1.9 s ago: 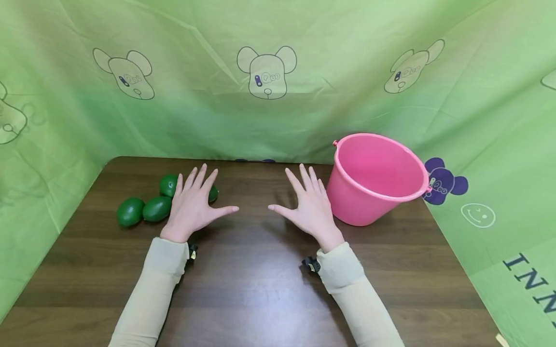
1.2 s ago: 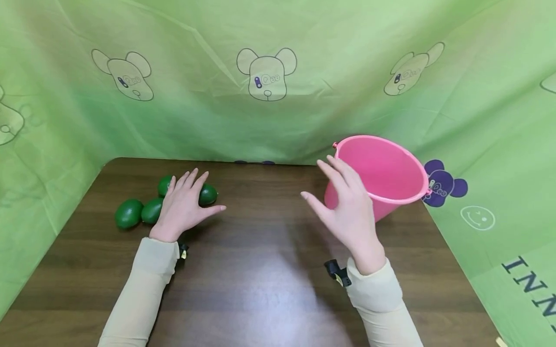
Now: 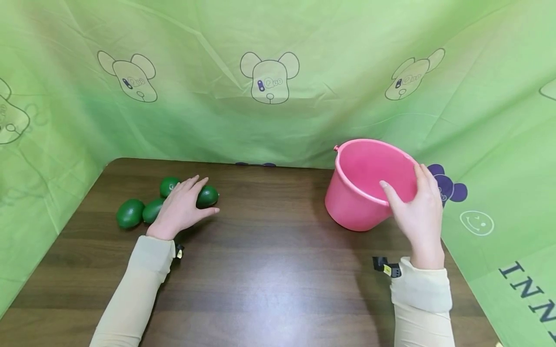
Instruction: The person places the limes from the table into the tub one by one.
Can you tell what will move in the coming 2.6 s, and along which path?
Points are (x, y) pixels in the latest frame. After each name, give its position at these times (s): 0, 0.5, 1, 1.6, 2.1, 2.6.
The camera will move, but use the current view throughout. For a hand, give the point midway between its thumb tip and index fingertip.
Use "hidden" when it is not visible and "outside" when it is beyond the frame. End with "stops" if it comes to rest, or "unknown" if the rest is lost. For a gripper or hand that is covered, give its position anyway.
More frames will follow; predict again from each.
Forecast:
pink plastic bucket: (372, 184) (374, 184) (372, 184) (360, 185) (341, 183) (316, 184)
right hand: (417, 172) (432, 180) (432, 186) (424, 182) (403, 176) (376, 170)

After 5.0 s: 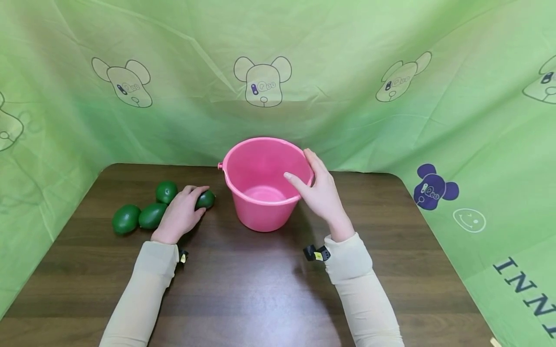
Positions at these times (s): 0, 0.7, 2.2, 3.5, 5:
green lime: (203, 199) (200, 194) (195, 174) (197, 165) hidden
left hand: (221, 197) (218, 191) (210, 172) (213, 165) unknown

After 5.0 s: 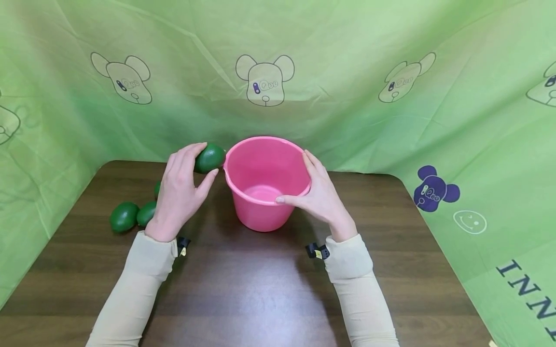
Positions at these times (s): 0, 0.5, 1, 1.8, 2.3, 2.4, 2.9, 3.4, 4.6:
green lime: hidden (213, 157) (218, 154) (231, 151) (240, 150) (240, 149) (245, 145) (252, 152) (265, 188)

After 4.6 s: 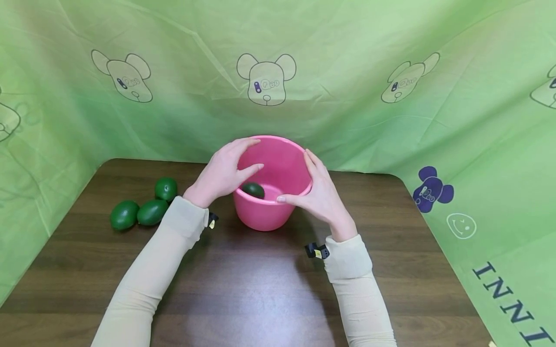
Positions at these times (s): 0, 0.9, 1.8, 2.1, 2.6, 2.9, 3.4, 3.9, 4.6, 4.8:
left hand: (276, 154) (275, 154) (266, 151) (253, 148) (238, 147) (229, 150) unknown

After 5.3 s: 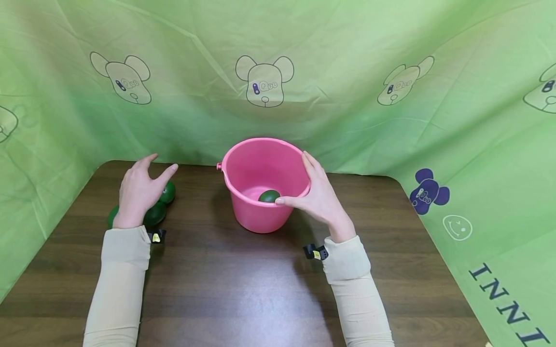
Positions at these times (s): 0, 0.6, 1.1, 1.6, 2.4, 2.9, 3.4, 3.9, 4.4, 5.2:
green lime: (165, 192) (165, 192) (165, 192) (165, 188) (168, 187) (168, 180) (171, 175) (174, 169) (177, 164) (182, 159)
left hand: (181, 159) (181, 169) (180, 179) (182, 183) (187, 182) (187, 174) (190, 170) (194, 163) (197, 157) (203, 150)

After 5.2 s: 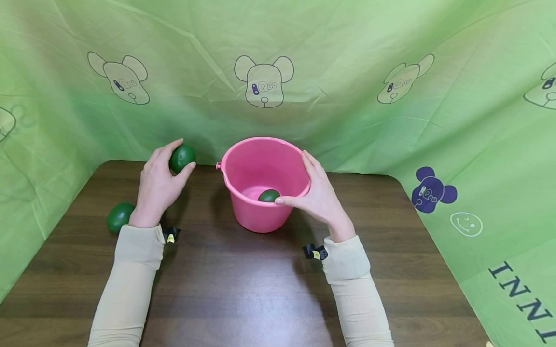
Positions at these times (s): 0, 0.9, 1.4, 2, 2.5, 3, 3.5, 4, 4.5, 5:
green lime: (182, 159) (193, 153) (201, 152) (209, 151) (217, 150) (227, 155) (236, 161) (243, 166) (246, 171) hidden
left hand: (203, 151) (214, 146) (223, 146) (231, 146) (238, 147) (250, 152) (260, 158) (266, 165) stops

